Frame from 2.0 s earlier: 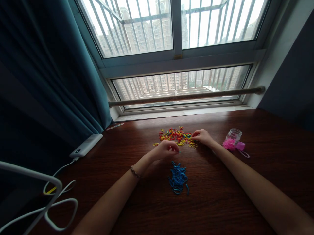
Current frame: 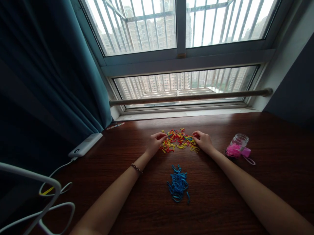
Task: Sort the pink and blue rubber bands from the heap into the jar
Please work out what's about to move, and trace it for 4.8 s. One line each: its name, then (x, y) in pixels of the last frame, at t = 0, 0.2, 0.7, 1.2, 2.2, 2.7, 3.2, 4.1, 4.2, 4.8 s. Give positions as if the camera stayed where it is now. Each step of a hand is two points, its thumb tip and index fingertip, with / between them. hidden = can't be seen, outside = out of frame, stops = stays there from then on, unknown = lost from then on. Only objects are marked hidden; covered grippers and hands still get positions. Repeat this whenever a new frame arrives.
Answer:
left hand: (167, 137)/(168, 137) (178, 156)/(178, 157) (174, 143)/(174, 144) (169, 142)/(172, 138) (173, 149)/(177, 147) (179, 164)/(181, 165) (171, 145)/(175, 145) (165, 139)/(167, 135) (164, 138)/(166, 134) (178, 159)/(176, 163)
right hand: (194, 137)/(192, 135) (195, 135)/(194, 133) (185, 143)/(184, 140) (181, 143)/(180, 143) (192, 139)/(190, 139) (194, 137)/(193, 134) (194, 135)/(193, 132) (195, 133)/(194, 134) (194, 135)/(193, 135) (193, 136)/(192, 139)

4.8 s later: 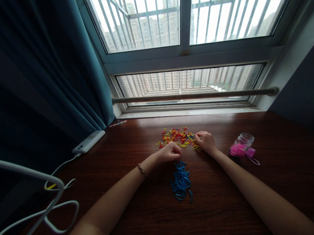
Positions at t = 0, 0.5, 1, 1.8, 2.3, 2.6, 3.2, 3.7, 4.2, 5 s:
left hand: (180, 157)/(179, 162) (182, 161)/(184, 166) (179, 146)/(179, 151) (167, 135)/(168, 133) (172, 126)/(172, 126) (175, 128)/(175, 127) (170, 127)/(171, 127) (167, 136)/(168, 135) (179, 168)/(181, 168) (182, 132)/(182, 132)
right hand: (196, 135)/(194, 137) (195, 133)/(198, 135) (196, 135)/(197, 135) (189, 159)/(186, 157) (194, 137)/(193, 137) (194, 138)/(193, 139) (187, 144)/(186, 142) (185, 175)/(181, 173) (191, 138)/(188, 137) (184, 155)/(184, 155)

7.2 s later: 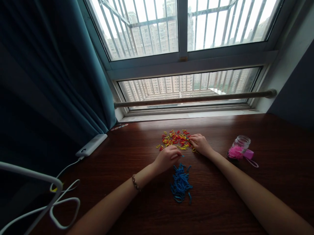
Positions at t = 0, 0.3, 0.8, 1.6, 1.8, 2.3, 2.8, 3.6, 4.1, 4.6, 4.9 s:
small clear jar: (239, 148) (239, 148) (239, 148) (239, 148) (239, 148) (239, 148) (239, 148) (239, 148) (234, 150) (230, 153) (231, 155)
left hand: (181, 156)/(182, 157) (181, 164)/(183, 165) (183, 176)/(185, 176) (180, 174)/(181, 175) (173, 154)/(174, 160) (177, 158)/(171, 166) (175, 179)/(176, 174) (182, 187)/(183, 179) (179, 181)/(178, 175) (178, 182)/(181, 174) (179, 185)/(183, 172)
right hand: (191, 141)/(188, 141) (190, 142)/(187, 142) (192, 138)/(193, 138) (194, 137)/(189, 135) (185, 147)/(182, 144) (183, 159)/(183, 161) (191, 177)/(191, 176) (233, 147)/(260, 135) (229, 148)/(241, 137) (223, 153)/(240, 139) (210, 183)/(204, 177)

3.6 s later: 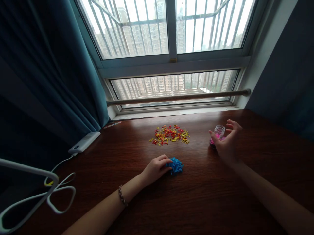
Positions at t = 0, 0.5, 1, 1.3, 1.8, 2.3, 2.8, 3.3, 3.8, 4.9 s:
small clear jar: (217, 135) (214, 137) (210, 139) stops
small bunch of blue rubber bands: hidden hidden hidden hidden hidden (180, 158) (210, 125) (211, 128) (210, 130) (212, 139)
left hand: (171, 169)/(173, 164) (169, 165)/(169, 161) (169, 166)/(171, 159) (169, 167)/(173, 157) (173, 170)/(174, 164) stops
right hand: (211, 133)/(228, 122) (210, 136)/(219, 126) (204, 139)/(217, 127) (193, 162)/(188, 158) (181, 170)/(178, 169) (183, 161)/(181, 161) (213, 125)/(210, 126) (215, 127)/(211, 127) (213, 131)/(210, 129) (196, 143)/(195, 141)

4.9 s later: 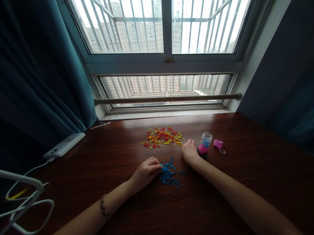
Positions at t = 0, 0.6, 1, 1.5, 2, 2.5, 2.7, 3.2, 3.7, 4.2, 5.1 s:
small bunch of blue rubber bands: hidden (165, 166) (168, 154) (174, 150) (175, 153) (175, 156) (174, 157) (175, 158) (174, 153) (172, 156) (176, 160)
left hand: (161, 170)/(165, 170) (159, 166)/(163, 166) (169, 156)/(170, 155) (177, 149)/(177, 150) (175, 164)/(179, 155) (175, 159)/(175, 149) (175, 161)/(177, 159) (174, 160)/(173, 161) (172, 151)/(173, 155) (173, 152)/(172, 154) (176, 162)/(175, 162)
right hand: (189, 146)/(188, 144) (170, 166)/(170, 168) (169, 162)/(166, 156) (178, 151)/(175, 151) (179, 153)/(176, 153) (177, 156)/(177, 155) (176, 159)/(174, 152) (173, 162)/(172, 159) (177, 153)/(176, 154) (174, 156)/(174, 156) (175, 163)/(178, 161)

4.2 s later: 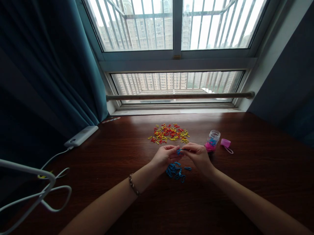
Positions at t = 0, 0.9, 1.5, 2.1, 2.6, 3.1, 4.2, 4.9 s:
small bunch of blue rubber bands: (179, 151) (182, 155) (193, 129) (214, 132) (214, 138) stops
left hand: (180, 147)/(179, 149) (182, 157)/(182, 157) (194, 132)/(193, 130) (216, 132)/(218, 133) (218, 132)/(218, 134) (217, 127)/(218, 128) (164, 156)/(163, 154) (164, 167)/(166, 164)
right hand: (181, 151)/(181, 152) (182, 157)/(184, 156) (185, 163)/(184, 158) (187, 185)/(186, 174) (188, 188)/(185, 176) (193, 178)/(187, 176) (181, 155)/(177, 153) (178, 159)/(174, 161)

